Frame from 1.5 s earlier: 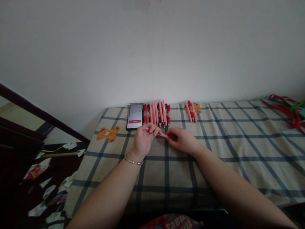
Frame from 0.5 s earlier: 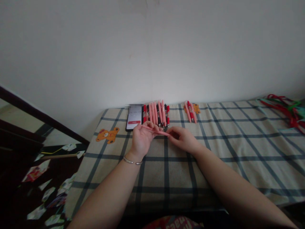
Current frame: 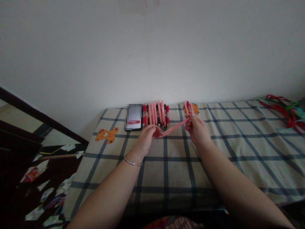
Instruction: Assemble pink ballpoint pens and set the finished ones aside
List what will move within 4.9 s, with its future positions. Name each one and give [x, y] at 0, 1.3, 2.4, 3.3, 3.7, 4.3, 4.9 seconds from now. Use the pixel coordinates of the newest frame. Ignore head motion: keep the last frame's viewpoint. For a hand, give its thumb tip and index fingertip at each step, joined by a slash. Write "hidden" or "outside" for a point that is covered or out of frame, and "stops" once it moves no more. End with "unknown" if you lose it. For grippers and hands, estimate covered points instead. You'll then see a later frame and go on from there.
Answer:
pink ballpoint pen: [176, 127] [184, 111] stops
red and clear pen barrel: [167, 114] [167, 114] [167, 114] [170, 113] [170, 115] [168, 122] [171, 123]
red pen grip with silver tip: [168, 121] [168, 121] [168, 121] hidden hidden [167, 134] [170, 135]
left hand: [157, 128]/[159, 130] [158, 127]/[161, 132] [160, 133]/[163, 134] stops
right hand: [191, 114]/[187, 117] [186, 121]/[184, 117] [177, 124]/[174, 123] [170, 129]/[169, 120] [170, 129]/[170, 125] [168, 134]/[167, 136] [173, 131]/[167, 129]

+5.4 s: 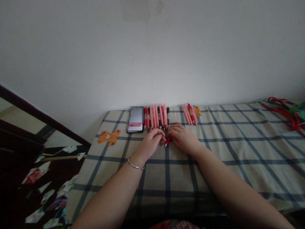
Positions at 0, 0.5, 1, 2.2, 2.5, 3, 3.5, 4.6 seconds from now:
red and clear pen barrel: [173, 128] [180, 132] [178, 130] [163, 133] [162, 134] [163, 136] stops
red pen grip with silver tip: [168, 141] [170, 132] [166, 139] [173, 131] [172, 134] [169, 136] [168, 137] [166, 135]
left hand: [162, 135]/[165, 136] [156, 131]/[158, 132] [159, 133]/[162, 134] [162, 135]/[164, 132] [161, 136]/[163, 133] [163, 138]/[164, 136] [164, 138]/[163, 138] [160, 137]/[159, 138]
right hand: [172, 137]/[167, 137] [173, 134]/[169, 132] [175, 129]/[177, 129] [171, 132]/[171, 132] [171, 136]/[170, 134] [169, 139]/[167, 138] [168, 139]/[169, 139] [167, 136]/[168, 137]

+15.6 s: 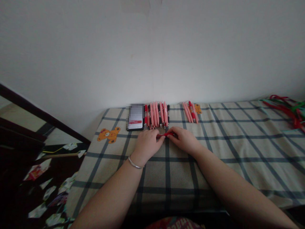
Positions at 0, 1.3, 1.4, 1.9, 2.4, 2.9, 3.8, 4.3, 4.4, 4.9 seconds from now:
red pen grip with silver tip: [168, 134] [168, 134] [168, 134] [169, 134] [169, 134] [169, 134] [175, 129] [183, 124] [182, 124] [174, 131]
right hand: [169, 136]/[168, 136] [169, 135]/[167, 135] [169, 135]/[168, 136] [170, 136]/[168, 134] [170, 136]/[168, 135] [169, 134]/[169, 135] [174, 127]/[175, 129] [180, 121]/[182, 123] [179, 123]/[181, 124] [173, 134]/[173, 132]

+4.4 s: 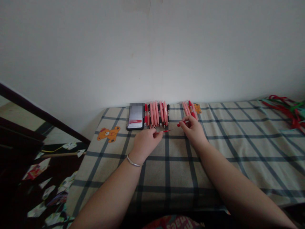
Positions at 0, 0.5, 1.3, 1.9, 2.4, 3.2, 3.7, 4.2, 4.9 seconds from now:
red pen grip with silver tip: [182, 123] [174, 131] [171, 133] stops
thin red ink refill: [166, 131] [165, 129] [165, 130] [166, 131] [166, 131] [166, 130] [173, 128] [178, 125] [179, 125]
left hand: [162, 133]/[155, 138] [162, 131]/[156, 137] [162, 132]/[156, 138] [163, 133]/[157, 138] [163, 133]/[156, 138] [164, 132]/[157, 138] [165, 133]/[159, 140] [166, 133]/[160, 141] [163, 131]/[162, 133]
right hand: [179, 122]/[181, 123] [173, 134]/[173, 131] [172, 135]/[169, 128] [173, 131]/[173, 131] [178, 128]/[178, 128] [177, 129]/[174, 125] [174, 130]/[173, 129] [174, 127]/[176, 127] [177, 125]/[177, 122]

